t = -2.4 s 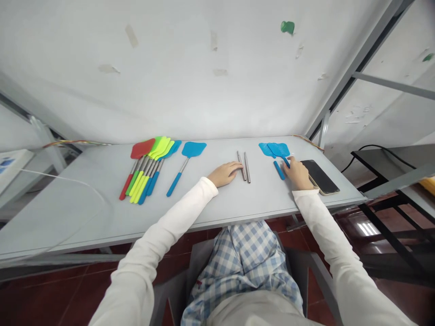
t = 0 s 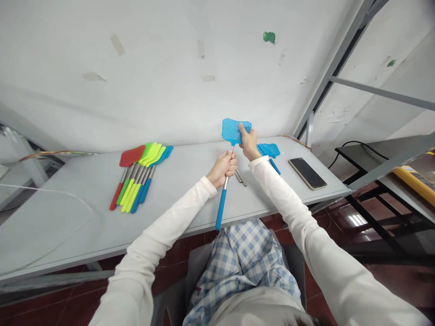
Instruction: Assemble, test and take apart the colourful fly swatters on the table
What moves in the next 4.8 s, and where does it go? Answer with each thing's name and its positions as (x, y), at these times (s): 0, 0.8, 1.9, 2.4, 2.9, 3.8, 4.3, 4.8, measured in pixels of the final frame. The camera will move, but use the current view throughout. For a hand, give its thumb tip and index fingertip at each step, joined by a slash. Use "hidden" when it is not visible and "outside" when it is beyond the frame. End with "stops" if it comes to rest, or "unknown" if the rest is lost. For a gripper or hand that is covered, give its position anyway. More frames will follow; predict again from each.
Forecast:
blue swatter head: (236, 130) (235, 131) (235, 112) (258, 117) (239, 127) (275, 145) (276, 149) (276, 149)
telescopic metal swatter rod: (228, 170) (225, 171) (232, 166) (239, 181) (230, 176) (223, 167) (237, 164) (239, 142)
blue handle grip: (221, 209) (213, 215) (228, 222) (228, 242) (224, 223) (226, 217) (234, 206) (218, 171)
left hand: (235, 147)/(233, 157) (230, 154)/(228, 160) (240, 144)/(232, 153) (250, 156)/(240, 169) (239, 152)/(233, 165) (226, 147)/(220, 161) (238, 151)/(236, 148) (224, 173)/(227, 174)
right hand: (238, 122)/(241, 131) (240, 123)/(241, 132) (242, 103)/(239, 112) (258, 114)/(247, 124) (237, 122)/(233, 133) (277, 145)/(281, 145) (238, 136)/(236, 145) (255, 110)/(251, 125)

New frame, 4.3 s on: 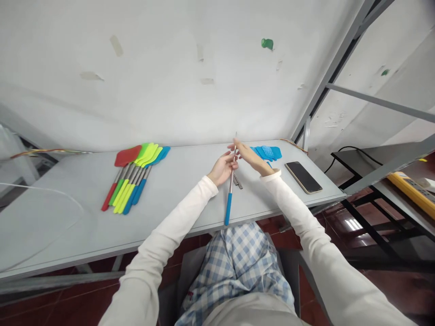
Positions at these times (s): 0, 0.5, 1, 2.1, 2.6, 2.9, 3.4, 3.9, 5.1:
telescopic metal swatter rod: (233, 167) (236, 145) (230, 156) (243, 164) (228, 169) (229, 173) (229, 172) (226, 169) (226, 173)
blue handle grip: (228, 209) (214, 174) (211, 168) (210, 167) (207, 161) (214, 162) (252, 166) (262, 171) (259, 172)
blue swatter head: (164, 153) (164, 153) (164, 153) (164, 153) (164, 153) (164, 153) (164, 153) (164, 153) (229, 152)
telescopic metal swatter rod: (148, 173) (148, 173) (148, 173) (148, 173) (148, 173) (148, 173) (148, 173) (148, 173) (207, 169)
blue handle grip: (139, 191) (139, 191) (139, 191) (139, 191) (139, 191) (139, 191) (139, 191) (139, 191) (193, 181)
left hand: (235, 154)/(233, 151) (221, 176)/(223, 177) (217, 169)/(220, 170) (212, 166)/(218, 161) (211, 160)/(211, 156) (218, 164)/(215, 155) (234, 191)/(236, 170) (226, 175)/(228, 166) (199, 180)/(202, 172)
right hand: (235, 139)/(233, 148) (253, 114)/(249, 128) (243, 143)/(237, 143) (234, 155)/(237, 154) (226, 168)/(227, 161) (221, 157)/(222, 159) (249, 155)/(251, 152) (258, 167)/(259, 165) (226, 160)/(224, 168)

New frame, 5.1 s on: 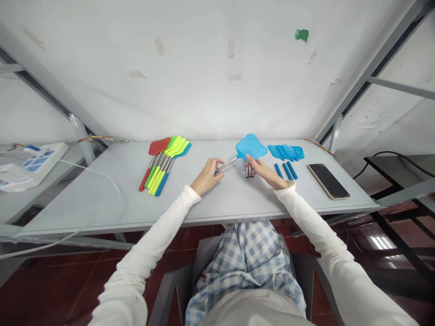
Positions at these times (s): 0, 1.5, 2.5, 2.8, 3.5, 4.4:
blue swatter head: (251, 148) (251, 134) (270, 149) stops
telescopic metal swatter rod: (230, 162) (259, 183) (247, 165) (261, 136) (252, 150) (242, 161)
blue handle grip: (216, 172) (260, 217) (256, 196) (251, 173) (236, 167) (218, 162)
left hand: (219, 173)/(223, 165) (266, 148)/(255, 159) (243, 136)/(236, 145) (250, 150)/(252, 158) (242, 169)/(243, 171) (219, 165)/(224, 158)
right hand: (247, 155)/(244, 163) (257, 132)/(263, 146) (259, 147)/(260, 153) (259, 138)/(252, 149) (262, 135)/(257, 141) (238, 147)/(238, 143)

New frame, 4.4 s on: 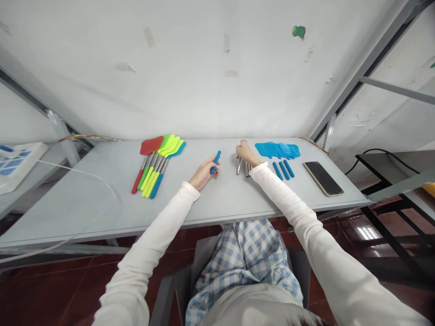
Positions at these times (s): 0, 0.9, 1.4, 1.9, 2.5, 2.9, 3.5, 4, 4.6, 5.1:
blue handle grip: (215, 162) (263, 162) (270, 163) (276, 171) stops
blue swatter head: (180, 149) (180, 149) (201, 155) (247, 133) (288, 115) (260, 127) (273, 119) (265, 146) (260, 149) (260, 149)
telescopic metal swatter rod: (164, 167) (164, 167) (187, 171) (229, 165) (261, 164) (245, 192) (244, 210) (235, 195) (256, 156) (264, 147)
blue handle grip: (156, 186) (156, 186) hidden hidden (229, 226) (238, 246) (228, 260) (235, 258) (282, 208) (232, 169)
left hand: (216, 165)/(220, 158) (189, 169)/(184, 161) (186, 174)/(184, 170) (230, 171)/(230, 165) (252, 181)/(249, 191) (256, 162)/(256, 168) (263, 168)/(256, 181) (239, 155)/(237, 166) (245, 134)/(245, 138) (235, 172)/(236, 175)
right hand: (235, 146)/(234, 142) (260, 148)/(261, 151) (266, 158)/(266, 160) (248, 141)/(232, 147) (287, 120)/(278, 126) (267, 123)/(262, 135) (289, 117)/(280, 128) (263, 140)/(266, 143) (253, 144)/(250, 155) (294, 121)/(282, 135)

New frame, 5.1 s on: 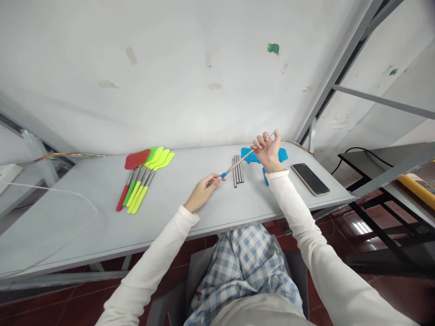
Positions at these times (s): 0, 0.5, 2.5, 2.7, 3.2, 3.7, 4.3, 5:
telescopic metal swatter rod: (249, 154) (247, 162) hidden (227, 177) (229, 175) (230, 179) stops
blue handle grip: (217, 178) (213, 182) (202, 174) (210, 172) (216, 172) (212, 170) (226, 169) (255, 175)
neon yellow swatter head: (165, 159) (165, 159) (165, 159) (165, 159) (165, 159) (165, 159) (165, 159) (177, 164)
metal swatter rod with neon yellow grip: (145, 187) (145, 187) (145, 187) (145, 187) (145, 187) (145, 187) (145, 187) (163, 188)
left hand: (224, 180)/(225, 182) (221, 181)/(223, 181) (204, 176)/(203, 167) (211, 175)/(207, 166) (225, 178)/(218, 171) (211, 176)/(212, 169) (220, 177)/(212, 168) (174, 185)/(173, 183)
right hand: (277, 127)/(267, 140) (272, 139)/(266, 147) unknown

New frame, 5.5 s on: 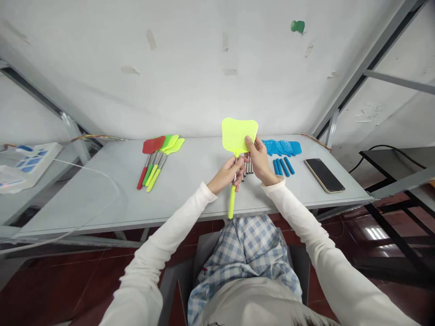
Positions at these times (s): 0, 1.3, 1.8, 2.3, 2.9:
neon yellow swatter head: (239, 135) (252, 129) (247, 118) (249, 113) (255, 121)
metal swatter rod with neon yellow grip: (233, 186) (228, 203) (228, 195) (224, 198) (237, 202)
left hand: (247, 158)/(245, 164) (249, 151)/(245, 162) (247, 146)/(241, 158) (243, 149)/(236, 161) (253, 143)/(250, 154)
right hand: (249, 135)/(246, 142) (265, 123)/(259, 133) (261, 117)/(255, 121) (260, 114)/(254, 119) (259, 115)/(258, 128)

